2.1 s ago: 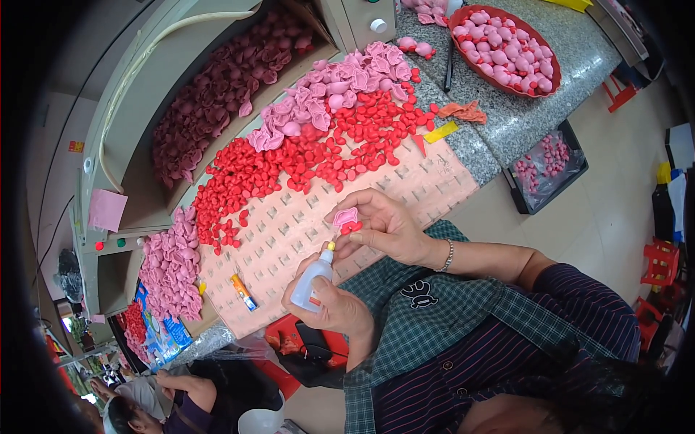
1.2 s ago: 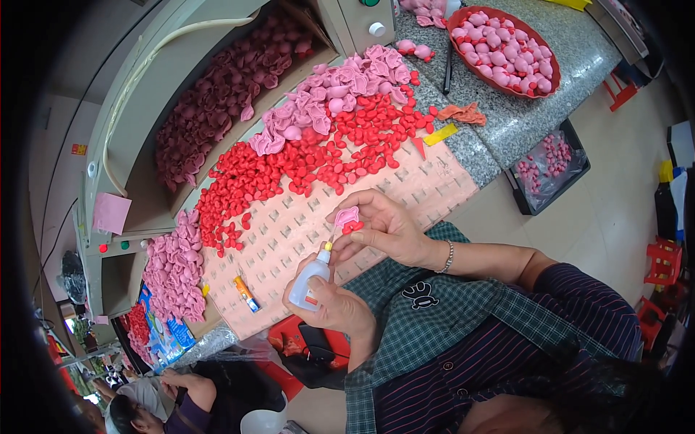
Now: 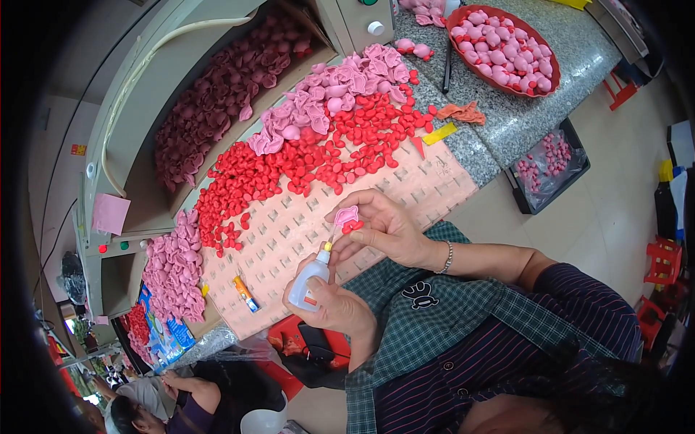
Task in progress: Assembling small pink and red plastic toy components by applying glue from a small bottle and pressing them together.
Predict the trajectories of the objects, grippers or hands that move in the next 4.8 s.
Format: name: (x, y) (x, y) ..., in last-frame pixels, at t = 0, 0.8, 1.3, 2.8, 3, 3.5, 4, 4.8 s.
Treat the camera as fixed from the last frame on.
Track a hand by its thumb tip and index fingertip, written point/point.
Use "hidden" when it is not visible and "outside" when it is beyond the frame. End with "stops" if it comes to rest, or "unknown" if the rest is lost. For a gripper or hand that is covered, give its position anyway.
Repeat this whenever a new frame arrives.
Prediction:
small white glue bottle with yellow nozzle: (309, 282) (314, 284) (314, 283) (323, 290) (325, 290) (333, 290) (336, 290) (344, 291)
left hand: (308, 277)/(298, 273) (314, 284)/(303, 275) (315, 280)/(302, 276) (328, 285)/(311, 284) (331, 285)/(312, 284) (343, 283)/(317, 284) (348, 282)/(319, 285) (354, 281)/(329, 286)

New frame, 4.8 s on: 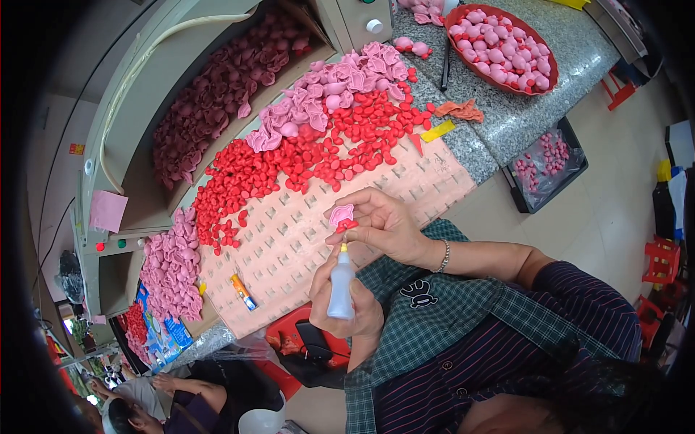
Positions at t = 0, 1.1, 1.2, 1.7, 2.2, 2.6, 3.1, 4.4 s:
small white glue bottle with yellow nozzle: (342, 288) (353, 288) (353, 287) (346, 286) (302, 285) (283, 249) (285, 238) (288, 239)
pink toy half with red feet: (343, 217) (342, 217) (342, 217) (342, 218) (344, 220) (343, 223) (342, 225) (333, 251)
left hand: (352, 277)/(327, 282) (368, 273)/(336, 282) (367, 274)/(334, 283) (361, 272)/(326, 280) (297, 284)/(288, 276) (287, 245)/(273, 239) (294, 237)/(266, 233) (326, 258)/(327, 247)
right hand: (350, 233)/(338, 204) (350, 233)/(338, 204) (350, 232)/(338, 205) (350, 233)/(338, 206) (352, 237)/(336, 207) (352, 239)/(335, 208) (351, 240)/(334, 209) (344, 262)/(320, 238)

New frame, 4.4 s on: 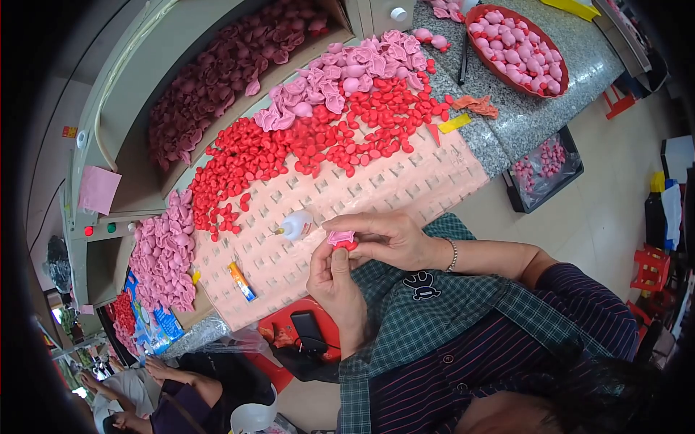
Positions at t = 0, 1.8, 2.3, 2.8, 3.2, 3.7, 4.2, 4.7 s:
small white glue bottle with yellow nozzle: (295, 225) (295, 225) (295, 225) (294, 226) (299, 258) (296, 271) (308, 281) (314, 281)
pink toy half with red feet: (343, 240) (351, 241) (350, 229) (351, 218) (347, 205) stops
right hand: (354, 251)/(331, 226) (362, 237)/(343, 229) (361, 223)/(345, 217) (364, 210)/(339, 205) (363, 201)/(337, 189) stops

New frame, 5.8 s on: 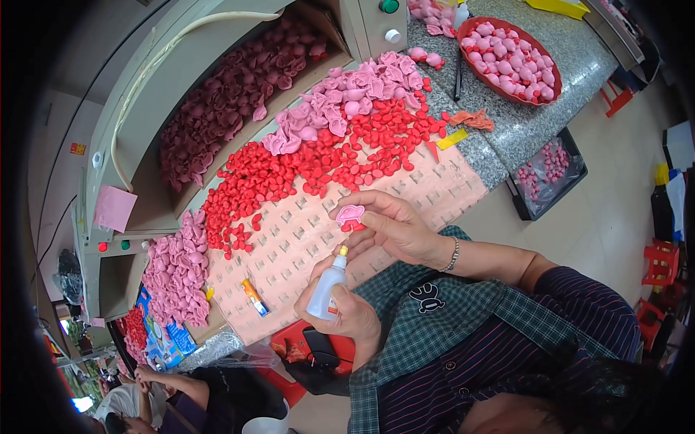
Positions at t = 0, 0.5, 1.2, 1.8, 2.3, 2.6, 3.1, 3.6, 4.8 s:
small white glue bottle with yellow nozzle: (328, 289) (321, 288) (288, 236) stops
pink toy half with red feet: (351, 217) (351, 215) (366, 207) (368, 205) (369, 204) (368, 207) (368, 210) (369, 222) (350, 266)
pink plastic toy shell: hidden hidden hidden hidden hidden hidden (284, 272) (325, 268) (317, 275)
left hand: (334, 282)/(316, 280) (320, 287)/(308, 277) (304, 225)/(283, 223) (215, 268)/(189, 265) (218, 264)/(211, 258) (291, 264)/(276, 258) (293, 269)/(277, 265) (333, 266)/(319, 265) (320, 280)/(314, 264)
right hand: (365, 216)/(342, 202) (366, 213)/(341, 200) (376, 202)/(355, 190) (377, 196)/(359, 183) (380, 197)/(359, 185) (380, 201)/(358, 189) (381, 202)/(358, 193) (383, 211)/(356, 205) (362, 250)/(336, 255)

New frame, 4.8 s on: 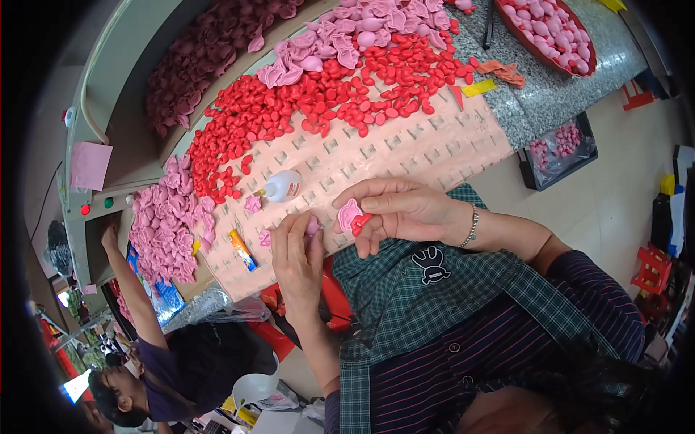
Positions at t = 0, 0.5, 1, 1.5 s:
pink toy half with red feet: (352, 218) (350, 220) (345, 230) (350, 239)
pink plastic toy shell: (313, 227) (319, 228) (320, 251) (341, 244)
left hand: (316, 233)/(309, 214) (319, 238)/(315, 214) (327, 254)/(300, 233) (355, 256)/(334, 231)
right hand: (368, 201)/(336, 205) (368, 207)/(331, 207) (360, 216)/(330, 216) (359, 234)/(329, 224)

